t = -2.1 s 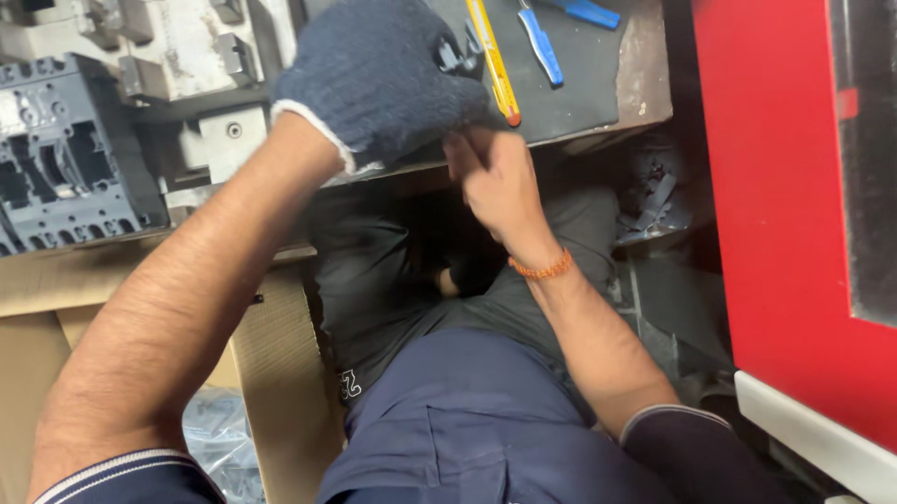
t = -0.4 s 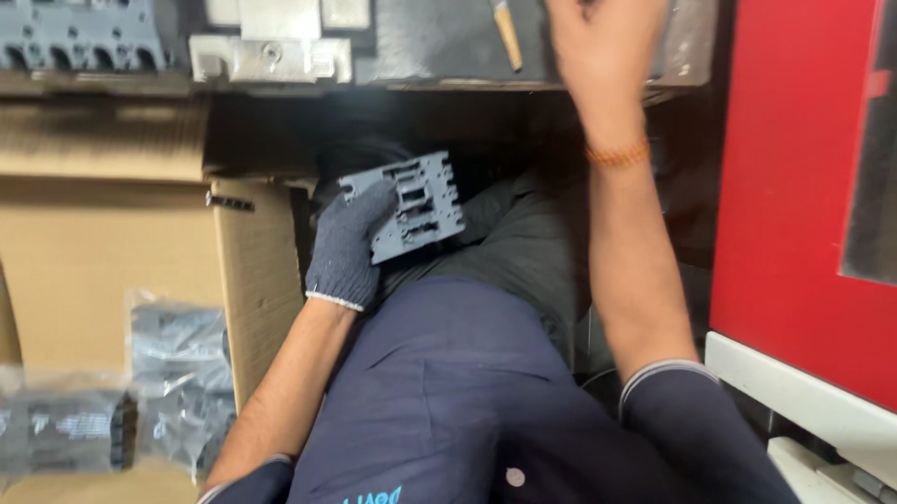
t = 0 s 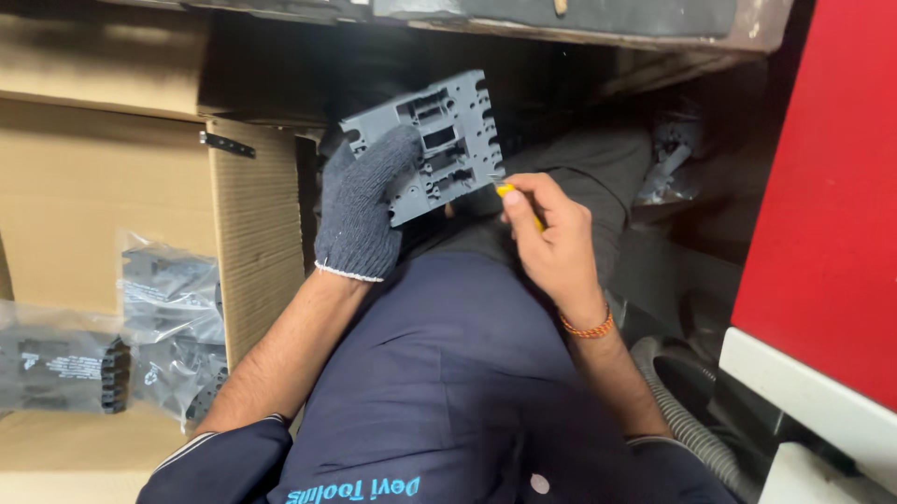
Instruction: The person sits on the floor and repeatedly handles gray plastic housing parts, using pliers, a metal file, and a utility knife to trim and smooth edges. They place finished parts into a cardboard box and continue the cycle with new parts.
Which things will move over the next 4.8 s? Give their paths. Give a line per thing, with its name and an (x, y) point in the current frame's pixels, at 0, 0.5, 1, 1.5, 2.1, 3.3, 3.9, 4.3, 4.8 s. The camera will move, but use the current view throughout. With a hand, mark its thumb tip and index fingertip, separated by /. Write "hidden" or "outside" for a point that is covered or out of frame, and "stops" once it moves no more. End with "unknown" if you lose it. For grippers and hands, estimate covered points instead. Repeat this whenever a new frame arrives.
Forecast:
gray plastic housing: (425, 147) (410, 146) (422, 137) (434, 136) (383, 147) (372, 144) stops
yellow utility knife: (521, 206) (465, 267) (537, 194) (541, 220) (516, 202) (498, 200) (493, 194) (544, 187) (516, 201)
left hand: (401, 143)/(405, 124) (401, 151)/(393, 111) (407, 147)/(408, 107) (319, 141)/(418, 108) (362, 181)/(425, 116) (356, 173)/(417, 109) (347, 169)/(416, 103) (359, 177)/(418, 108) (360, 189)/(422, 110)
right hand: (508, 187)/(504, 178) (469, 249)/(472, 243) (502, 187)/(501, 178) (470, 211)/(482, 166) (491, 185)/(496, 170) (478, 189)/(492, 177) (485, 193)/(487, 178) (516, 169)/(518, 160) (484, 198)/(489, 203)

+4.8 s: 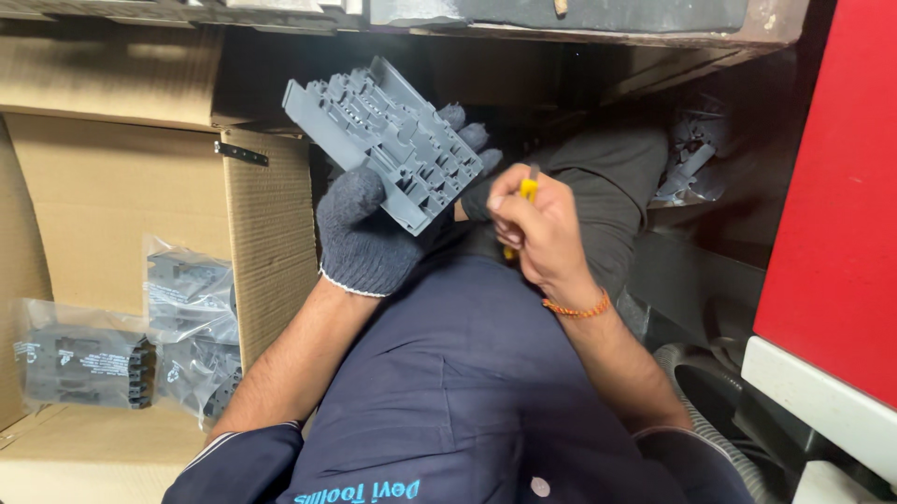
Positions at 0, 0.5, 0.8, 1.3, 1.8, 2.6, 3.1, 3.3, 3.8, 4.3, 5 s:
gray plastic housing: (383, 143) (403, 212) (415, 230) (424, 234) (411, 213) (398, 179) (401, 187) (389, 185) (396, 192) (398, 195) (402, 205)
yellow utility knife: (524, 200) (477, 205) (425, 212) (433, 218) (446, 205) (427, 222) (431, 233) (433, 227) (441, 222) (498, 253) (440, 237)
left hand: (366, 187)/(430, 110) (359, 153)/(445, 167) (390, 165)/(437, 184) (401, 175)/(440, 197) (381, 178)/(434, 174) (424, 274)/(417, 186) (425, 281)/(423, 213) (418, 281)/(414, 206) (421, 282)/(419, 207) (426, 298)/(412, 182) (426, 290)/(405, 144)
right hand: (493, 199)/(498, 203) (502, 211)/(484, 186) (454, 214)/(440, 200) (460, 223)/(452, 211) (473, 209)/(468, 193) (449, 234)/(452, 220) (452, 245)/(452, 233) (453, 244)/(456, 231) (455, 239)/(458, 225) (489, 258)/(484, 232) (454, 256)/(455, 240)

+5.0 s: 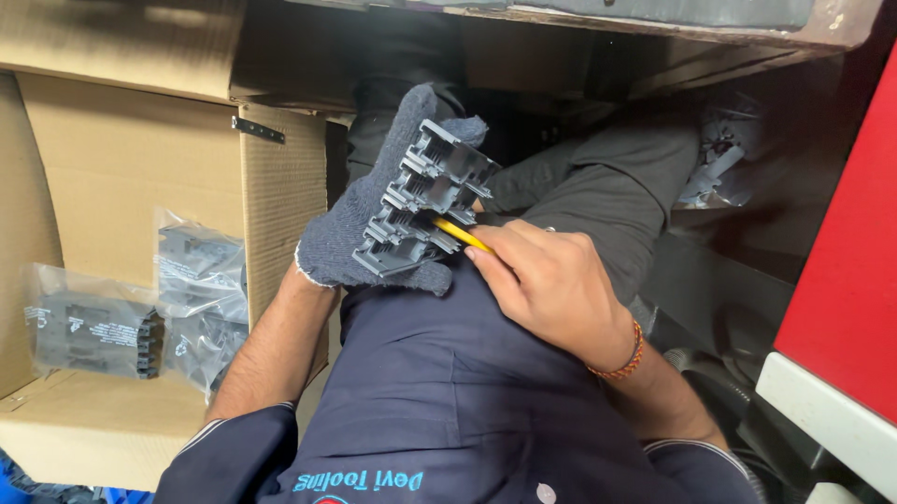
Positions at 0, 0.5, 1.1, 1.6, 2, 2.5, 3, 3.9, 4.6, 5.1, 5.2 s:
gray plastic housing: (425, 199) (424, 193) (406, 182) outside outside outside outside stops
yellow utility knife: (467, 238) (490, 245) outside outside stops
left hand: (444, 289)/(433, 136) (441, 286)/(444, 185) (402, 219)/(443, 81) unknown
right hand: (476, 256)/(479, 239) (489, 259)/(494, 237) outside (525, 112)/(531, 91) (499, 137)/(503, 127) (493, 133)/(494, 127) (495, 126)/(497, 125) (494, 129)/(497, 128) outside outside unknown

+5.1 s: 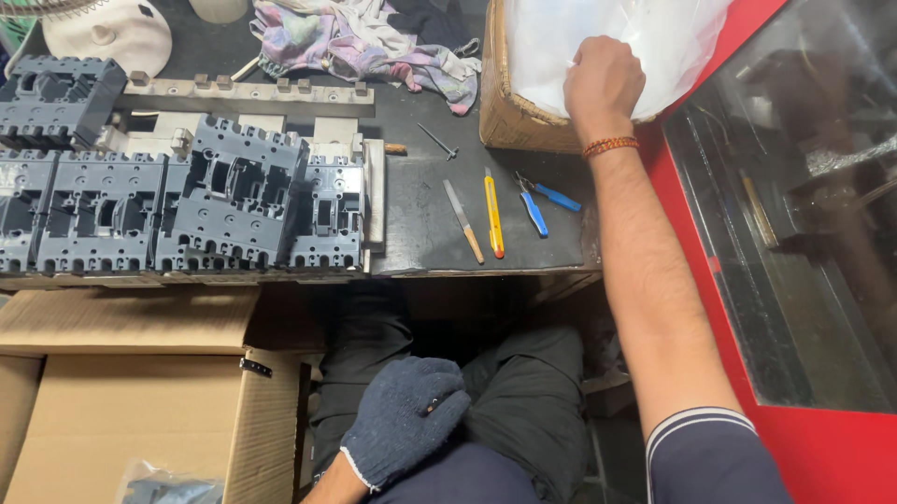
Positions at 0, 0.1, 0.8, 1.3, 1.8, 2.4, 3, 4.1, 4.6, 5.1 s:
gray plastic housing: (235, 189) (235, 189) (235, 189) (235, 189) (235, 189) (235, 189) (235, 189) (242, 211) (456, 369) (470, 401)
clear plastic bag: hidden (600, 48) (484, 360) (467, 395) (469, 391) (456, 365) (464, 357) (443, 367) (444, 330) (443, 344)
left hand: (463, 401)/(457, 390) (464, 397)/(458, 389) (454, 384)/(459, 350) (457, 407)/(460, 397) (477, 399)/(454, 412) (437, 359)/(436, 341) (461, 374)/(458, 357) (431, 354)/(427, 351) (431, 362)/(425, 353) (435, 358)/(426, 361)
right hand: (574, 64)/(583, 60) (583, 44)/(590, 39) (488, 355)/(488, 345) (472, 372)/(476, 377) (474, 374)/(482, 361) (461, 387)/(470, 371) (474, 342)/(460, 334) (254, 270)/(285, 215) (468, 370)/(473, 342) (485, 420)/(483, 385)

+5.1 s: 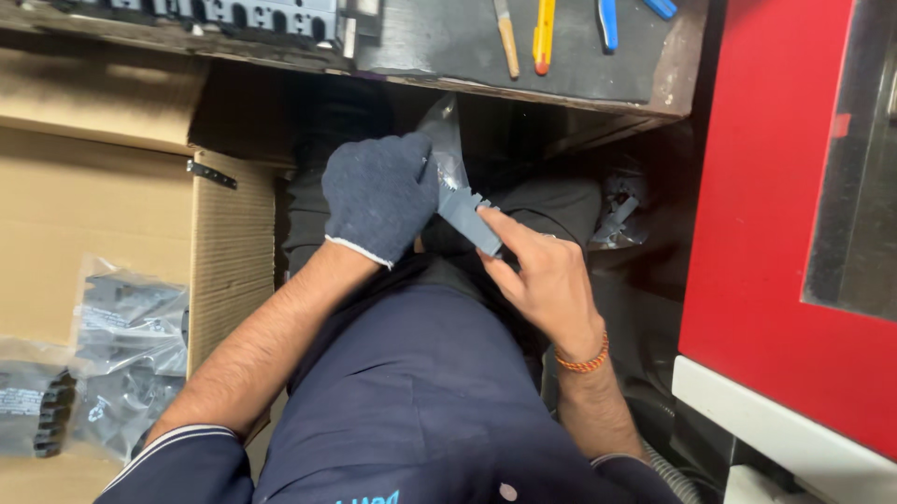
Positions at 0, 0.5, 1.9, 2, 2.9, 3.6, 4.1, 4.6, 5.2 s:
gray plastic housing: (469, 221) (487, 210) hidden hidden (169, 196) stops
clear plastic bag: (443, 147) (449, 158) hidden hidden (167, 191) stops
small black earbud case: hidden hidden hidden hidden hidden hidden hidden (485, 157) (468, 150)
left hand: (432, 163)/(419, 167) (470, 209)/(464, 191) unknown
right hand: (489, 246)/(494, 205) (497, 221)/(526, 172) (503, 143)/(521, 142) (511, 134)/(526, 136) (505, 143)/(520, 142) (502, 145)/(520, 139) (504, 141)/(526, 131) (468, 178)/(503, 146) (527, 143)/(533, 133)

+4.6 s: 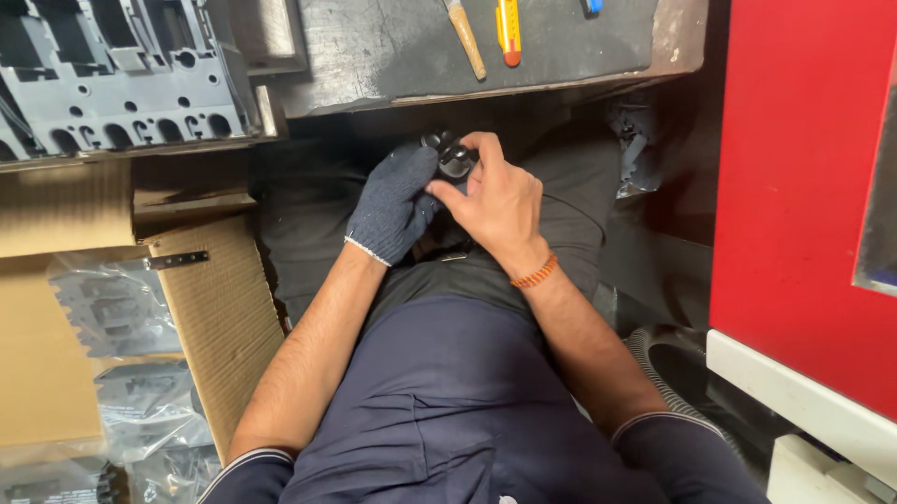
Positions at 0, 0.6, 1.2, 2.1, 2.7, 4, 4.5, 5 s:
small black earbud case: (450, 157) (428, 153) (427, 150) (441, 190) (457, 221) (504, 209) (521, 233) (528, 227)
translucent oval case lid: hidden hidden hidden (477, 320) (478, 220) (505, 205) (524, 231) (531, 225)
left hand: (424, 154)/(434, 149) (400, 147)/(430, 135) (400, 144)/(430, 136) (421, 191)/(437, 160) (452, 243)/(457, 195) (464, 169)/(457, 135) (457, 83)/(444, 65) (454, 94)/(442, 94)
right hand: (437, 186)/(468, 141) (505, 93)/(511, 79) (501, 82)/(509, 63) (487, 322)/(470, 298) (479, 237)/(492, 197) (530, 190)/(495, 195) (549, 221)/(515, 217) (554, 215)/(521, 211)

